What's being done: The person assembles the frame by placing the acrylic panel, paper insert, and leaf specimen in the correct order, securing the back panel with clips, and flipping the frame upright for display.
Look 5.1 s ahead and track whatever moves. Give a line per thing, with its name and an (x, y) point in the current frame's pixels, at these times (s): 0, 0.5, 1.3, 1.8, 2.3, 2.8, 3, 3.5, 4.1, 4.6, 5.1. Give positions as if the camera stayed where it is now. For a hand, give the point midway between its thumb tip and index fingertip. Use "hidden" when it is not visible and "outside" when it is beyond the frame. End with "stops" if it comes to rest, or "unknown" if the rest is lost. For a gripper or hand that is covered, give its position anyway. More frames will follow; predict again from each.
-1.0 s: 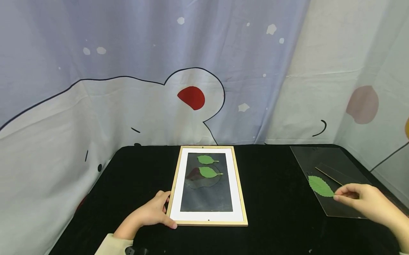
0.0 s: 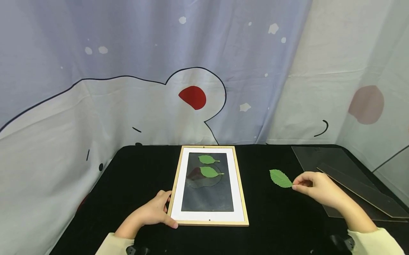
green leaf: (281, 178) (263, 175) (241, 171) (230, 172) (221, 176) (215, 179) (213, 180) (209, 184) (208, 187) stops
right hand: (289, 187) (271, 182) (251, 177) (240, 177) (231, 180) (224, 182) (222, 183) (219, 186) (218, 189) stops

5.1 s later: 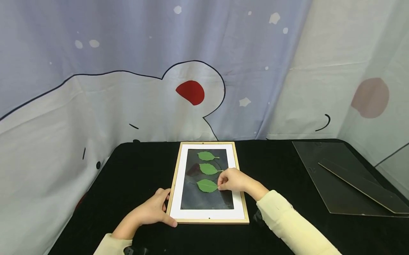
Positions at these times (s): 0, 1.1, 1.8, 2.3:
right hand: (217, 187) (228, 174) (310, 150) (355, 153)

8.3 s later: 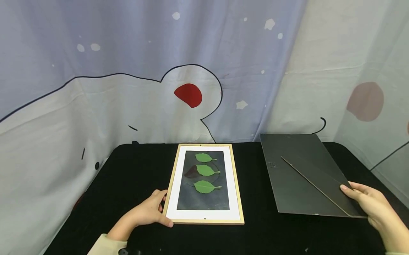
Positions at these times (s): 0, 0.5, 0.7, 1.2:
black back panel with stand: (308, 172) (281, 166) (272, 164) (251, 162)
left hand: (171, 206) (170, 206) (170, 201) (178, 177)
right hand: (341, 183) (315, 175) (305, 173) (283, 167)

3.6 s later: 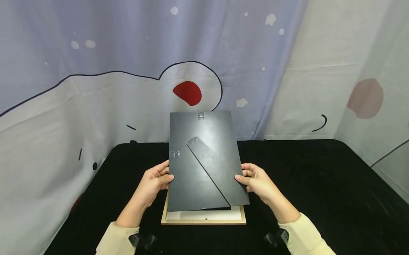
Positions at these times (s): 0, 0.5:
right hand: (235, 171) (233, 179)

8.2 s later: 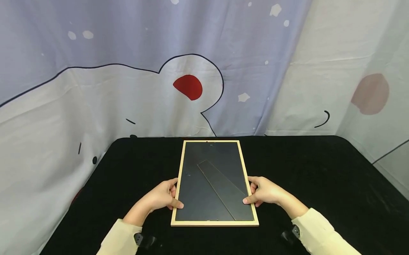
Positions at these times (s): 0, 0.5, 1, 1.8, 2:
black back panel with stand: (213, 179) (222, 189) (224, 192) stops
wooden picture frame: (213, 181) (223, 191) (225, 195) stops
left hand: (181, 191) (189, 201) (191, 206) unknown
right hand: (240, 190) (251, 198) (255, 202) (259, 202) (259, 201)

